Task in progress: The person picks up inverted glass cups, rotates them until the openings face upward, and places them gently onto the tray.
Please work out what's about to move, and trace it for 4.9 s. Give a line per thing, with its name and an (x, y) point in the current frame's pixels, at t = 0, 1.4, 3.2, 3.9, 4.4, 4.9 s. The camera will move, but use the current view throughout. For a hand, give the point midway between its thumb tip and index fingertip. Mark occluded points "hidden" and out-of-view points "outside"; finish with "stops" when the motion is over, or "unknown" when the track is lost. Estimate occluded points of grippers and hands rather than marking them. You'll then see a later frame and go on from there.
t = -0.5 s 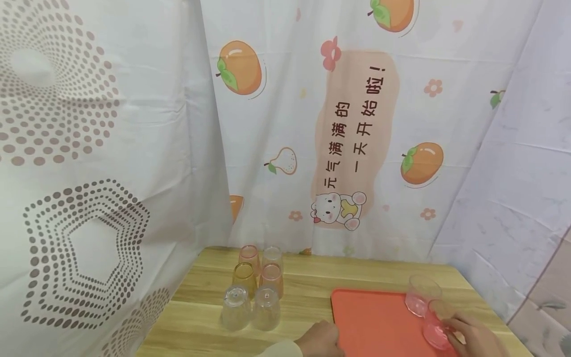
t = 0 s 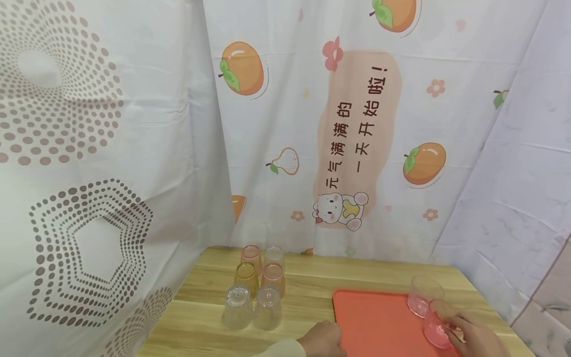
left hand: outside outside (323, 339) (300, 315) (281, 301) (275, 301)
right hand: (445, 334) (394, 348) outside stops

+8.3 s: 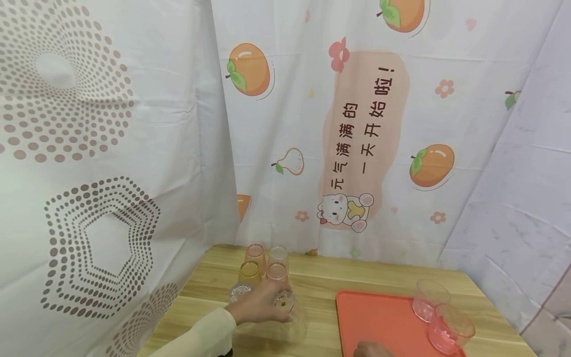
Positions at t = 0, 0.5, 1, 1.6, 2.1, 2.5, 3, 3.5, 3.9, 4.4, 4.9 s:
clear glass cup: (288, 313) (293, 314) (300, 314) (307, 311) (315, 311) (319, 314) (325, 316) (329, 322) (336, 320) (345, 318) (358, 320)
left hand: (291, 311) (295, 313) (302, 317) (307, 309) (311, 309) (312, 310) (310, 315) (312, 322) (313, 332) (319, 345) (330, 356)

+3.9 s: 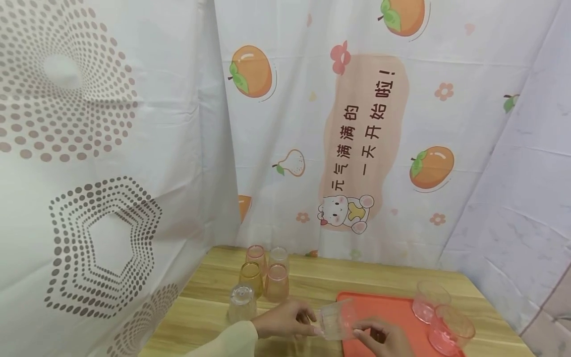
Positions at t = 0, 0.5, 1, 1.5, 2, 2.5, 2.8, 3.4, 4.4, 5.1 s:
clear glass cup: (337, 320) (347, 318) (359, 320) (374, 321) (388, 321) (401, 326) (409, 330) (422, 341) (437, 349) (436, 349)
left hand: (314, 332) (320, 346) outside (336, 356) (340, 355) outside stops
right hand: (353, 333) (363, 332) (375, 335) (390, 335) (405, 337) (415, 342) (421, 346) (430, 352) outside (436, 356)

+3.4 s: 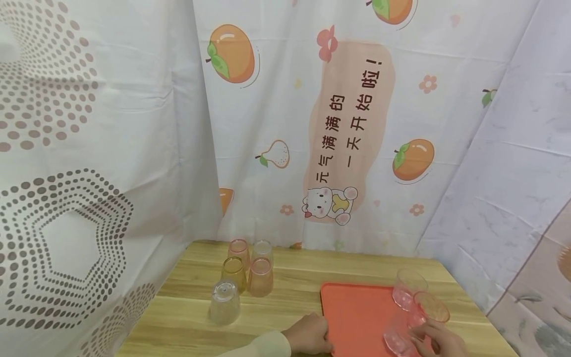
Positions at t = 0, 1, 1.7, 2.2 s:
clear glass cup: (403, 331) (417, 338) stops
right hand: (411, 341) (420, 352) (417, 345) (403, 347)

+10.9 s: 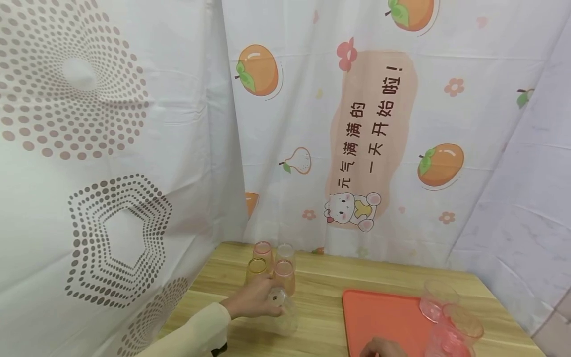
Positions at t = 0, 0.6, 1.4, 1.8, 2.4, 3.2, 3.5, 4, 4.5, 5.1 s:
clear textured glass cup: (282, 310) (296, 312) (307, 307) (314, 308) (322, 311) (326, 311) (333, 311) (344, 307) (354, 308) (364, 304)
left hand: (282, 305) (296, 306) (307, 308) (311, 307) (311, 304) (313, 314) (312, 326) (316, 344) (326, 354) (331, 356)
right hand: outside outside (338, 343) (333, 336) (337, 330) (342, 323) (348, 322) (356, 319) (366, 320) (377, 314)

